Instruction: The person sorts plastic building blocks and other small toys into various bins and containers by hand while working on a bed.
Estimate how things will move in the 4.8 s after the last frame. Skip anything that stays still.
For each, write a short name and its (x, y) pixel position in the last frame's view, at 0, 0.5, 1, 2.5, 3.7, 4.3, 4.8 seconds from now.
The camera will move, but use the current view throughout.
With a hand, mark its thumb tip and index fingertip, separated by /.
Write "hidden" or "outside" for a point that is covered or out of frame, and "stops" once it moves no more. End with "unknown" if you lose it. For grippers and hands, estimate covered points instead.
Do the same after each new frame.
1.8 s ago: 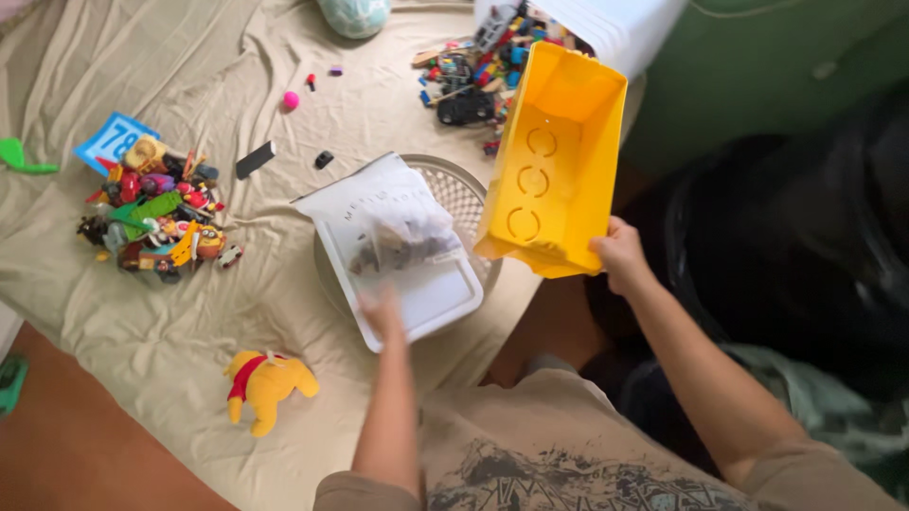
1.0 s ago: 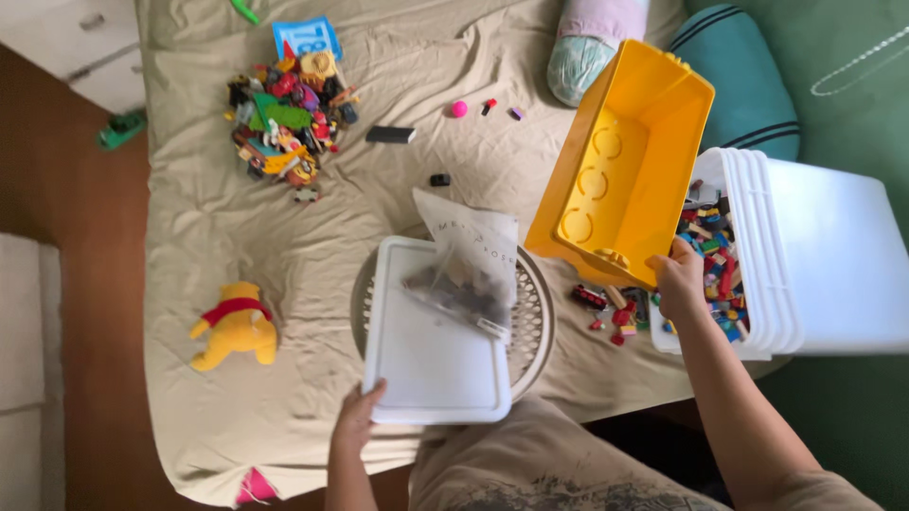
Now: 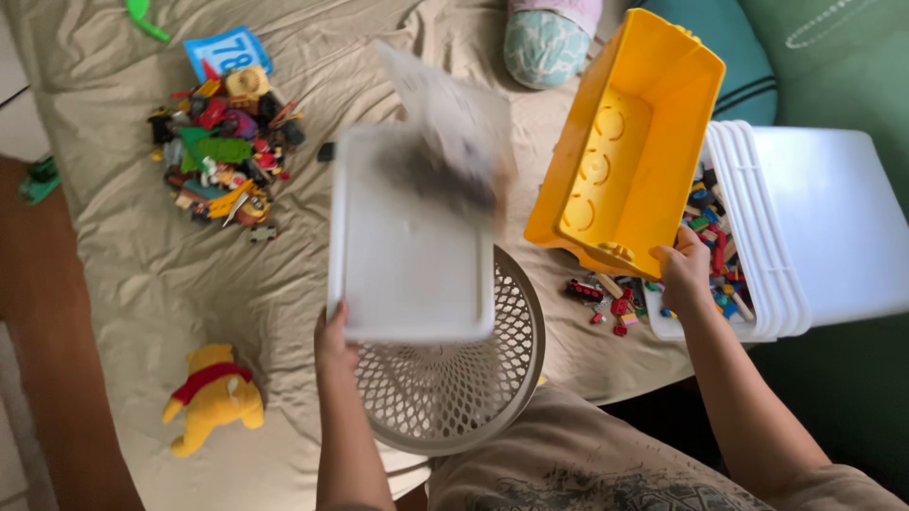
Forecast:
yellow plastic bin: (626, 145) (614, 184) (572, 189) (515, 232) (515, 232) (515, 228) (532, 271)
white plastic lid: (413, 231) (393, 48) (376, 98) (403, 79) (279, 57) (321, 46) (321, 46)
translucent zip bag of toys: (447, 142) outside outside stops
round beige lattice basket: (440, 348) (440, 348) (426, 342) (314, 232) stops
small purple brick: (479, 112) (479, 112) (479, 112) (479, 112) (478, 107) (521, 186) (571, 279)
small black brick: (408, 186) (408, 186) (408, 186) hidden hidden (512, 196) (527, 292)
left hand: (343, 303)/(342, 294) (359, 84)/(374, 77) (343, 290)/(330, 286) (440, 145)/(420, 124) (299, 137)/(244, 138) (438, 199)/(434, 201) (442, 263)/(436, 264)
right hand: (652, 247)/(656, 224) (649, 253)/(650, 230) (618, 253)/(617, 231) (495, 126)/(505, 117) (478, 124)/(475, 121) (518, 203)/(514, 187) (627, 185)/(646, 153)

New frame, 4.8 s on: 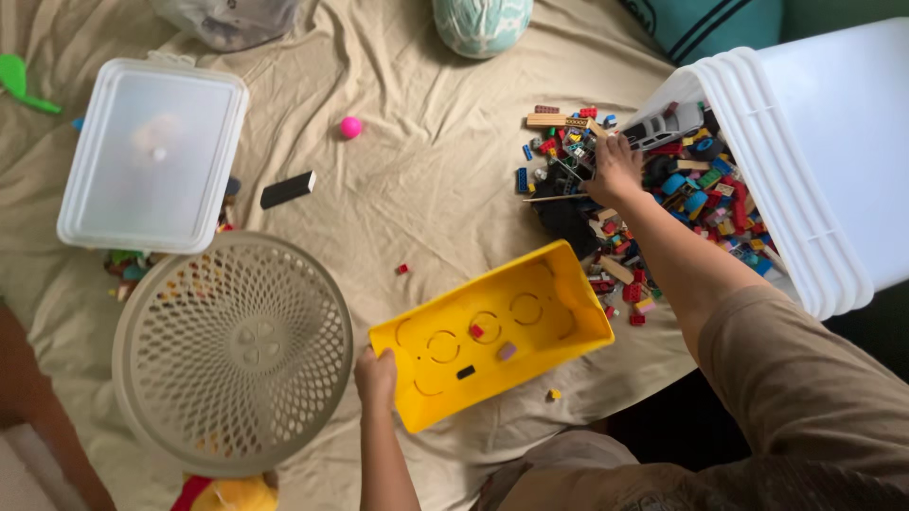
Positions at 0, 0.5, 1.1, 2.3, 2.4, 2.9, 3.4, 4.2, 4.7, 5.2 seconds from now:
yellow plastic bin: (490, 335) (509, 344) (515, 348) (526, 339) (533, 330) (521, 302) stops
miniature wire shopping cart: (571, 163) (488, 168) (402, 109) stops
black toy car: (565, 220) (565, 220) (531, 244) (382, 265) stops
left hand: (388, 351)/(386, 347) (406, 355)/(402, 350) (412, 355)/(407, 352) (413, 341)/(408, 346) (410, 327)/(409, 324) (427, 257)/(415, 240) (428, 216)/(419, 208) (455, 215)/(445, 205) (463, 233)/(451, 223) (462, 236)/(449, 228)
right hand: (588, 184)/(601, 138) (533, 174)/(533, 151) (542, 257)/(546, 232) (480, 178)/(476, 159) (487, 162)/(480, 148) (432, 144)/(415, 137) (416, 156)/(414, 149) (552, 129)/(542, 116) (534, 175)/(524, 129) (515, 170)/(512, 160)

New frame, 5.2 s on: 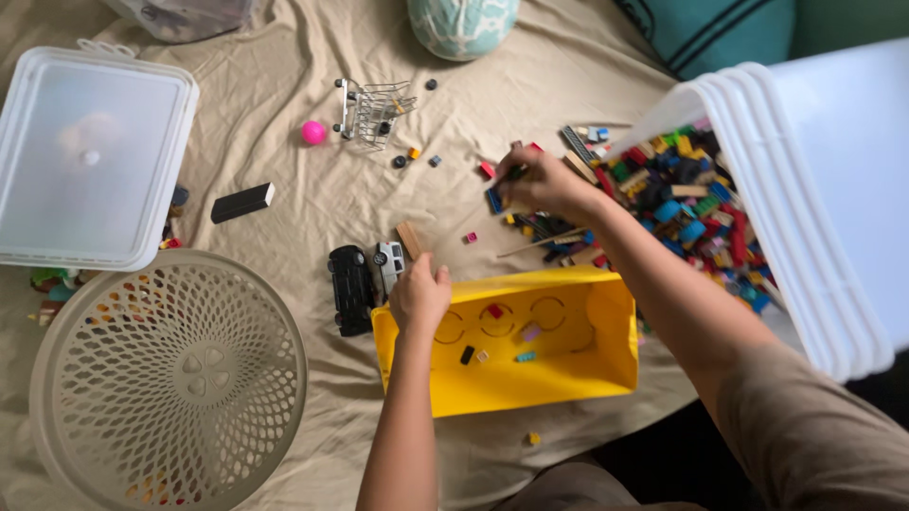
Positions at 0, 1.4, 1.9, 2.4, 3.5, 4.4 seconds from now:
left hand: (444, 267)/(429, 256) (516, 336)/(515, 323) (525, 270)/(521, 261) (506, 257)/(498, 242) (522, 236)/(511, 217) (525, 194)/(525, 175)
right hand: (505, 195)/(501, 183) (597, 240)/(622, 204) (576, 273)/(567, 248) (544, 222)/(547, 219) (563, 193)/(584, 137) (555, 197)/(559, 178)

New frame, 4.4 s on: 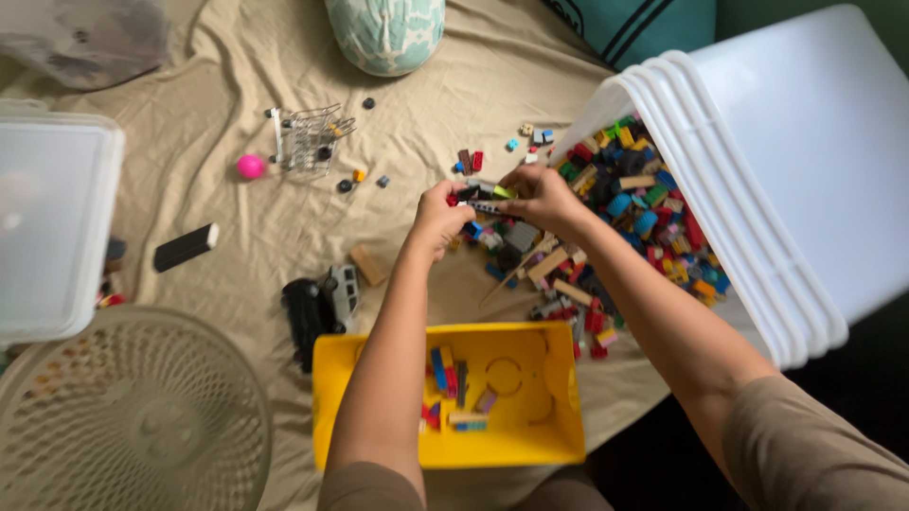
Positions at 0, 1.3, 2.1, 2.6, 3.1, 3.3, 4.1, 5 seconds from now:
large white storage bin: (746, 192) (857, 250) outside (686, 195) (454, 208) (466, 189) (494, 188) (478, 220)
left hand: (471, 212)/(469, 192) (584, 389)/(554, 354) (705, 387)/(710, 380) (571, 334)/(560, 321) (476, 308)/(449, 297) (470, 289)/(460, 292) (353, 322)/(350, 311) (416, 312)/(373, 267)
right hand: (500, 212)/(502, 191) (788, 321)/(826, 241) outside outside (504, 64)/(442, 45) (567, 144)/(528, 101) (597, 284)/(584, 269) (478, 249)/(480, 209)

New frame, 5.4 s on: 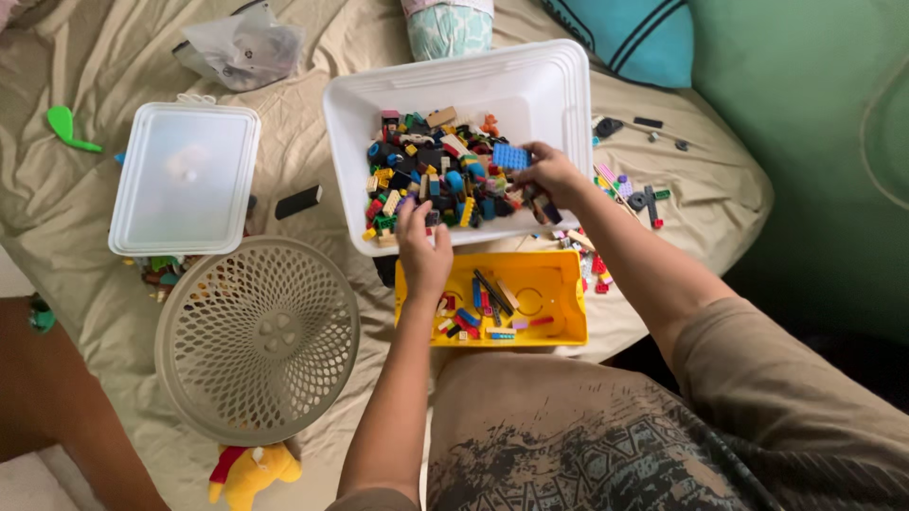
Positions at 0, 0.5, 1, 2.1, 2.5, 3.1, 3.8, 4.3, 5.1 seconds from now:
large white storage bin: (459, 145) (477, 167) stops
flat blue building plate: (511, 156) (474, 205) (482, 227) (541, 295) stops
toy truck with blue wheels: (466, 176) (466, 176) (466, 176) (402, 223) (268, 359) (275, 332) stops
small black toy wheel: hidden hidden hidden hidden hidden (442, 196) (324, 296) (255, 354) (255, 354)
black rectangular toy piece: hidden hidden hidden hidden hidden hidden hidden (454, 215) (332, 330)
left hand: (440, 226)/(429, 205) (434, 209)/(471, 210) (482, 307)/(482, 284) (397, 237)/(385, 221) (283, 357)/(248, 361) (447, 173)/(443, 166) (291, 294)/(245, 282) (445, 230)/(426, 188) (327, 288)/(315, 266)
right hand: (519, 176)/(515, 155) (483, 232)/(476, 207) (487, 257)/(484, 235) (455, 228)/(438, 220) (455, 219)/(461, 207) (485, 199)/(480, 184) (457, 216)/(438, 206) (464, 218)/(461, 205) (483, 197)/(484, 189)

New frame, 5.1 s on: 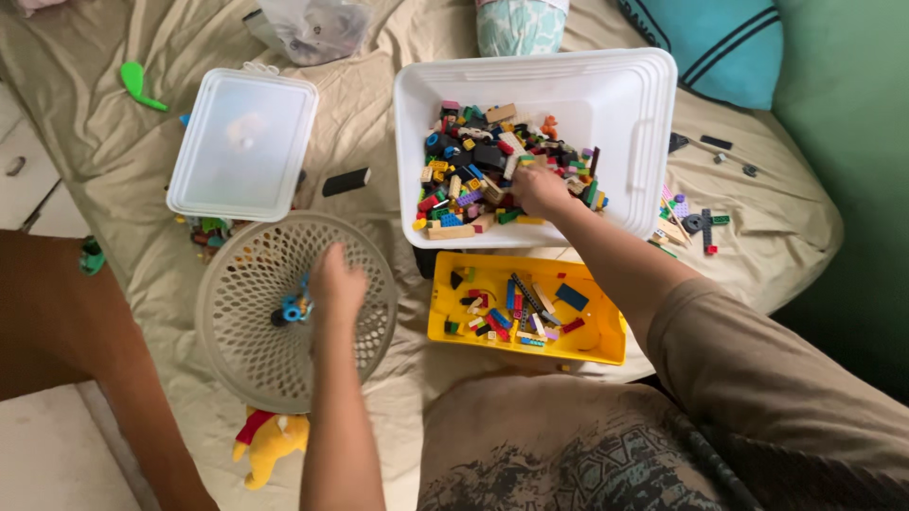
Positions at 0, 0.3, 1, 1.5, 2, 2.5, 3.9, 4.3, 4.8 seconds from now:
large white storage bin: (534, 148) (534, 148) (534, 148) (534, 148) (534, 148) (534, 148) (492, 167) (484, 191) (471, 194)
black rectangular toy piece: (349, 311) (302, 348) stops
wooden block with red face: hidden hidden hidden (395, 198) (351, 244) (312, 285) stops
wooden block: hidden (534, 171) (482, 142) (330, 250) (303, 268) (279, 284) stops
wooden block: hidden hidden hidden hidden hidden (551, 182) (252, 322) stops
wooden block: hidden hidden hidden hidden (489, 227) (488, 213) (243, 356) stops
left hand: (351, 268)/(341, 245) (482, 228)/(470, 217) (464, 102)/(475, 120) (334, 235)/(322, 231) (278, 292)/(226, 294) (483, 218)/(487, 213) (408, 220)/(392, 220) (425, 286)/(417, 286) (415, 295)/(405, 297)
right hand: (514, 191)/(516, 183) (551, 184)/(544, 178) (502, 147)/(496, 129) (505, 149)/(504, 140) (531, 179)/(528, 172) (562, 171)/(560, 147) (612, 221)/(615, 188) (620, 184)/(620, 149) (432, 291)/(415, 247)

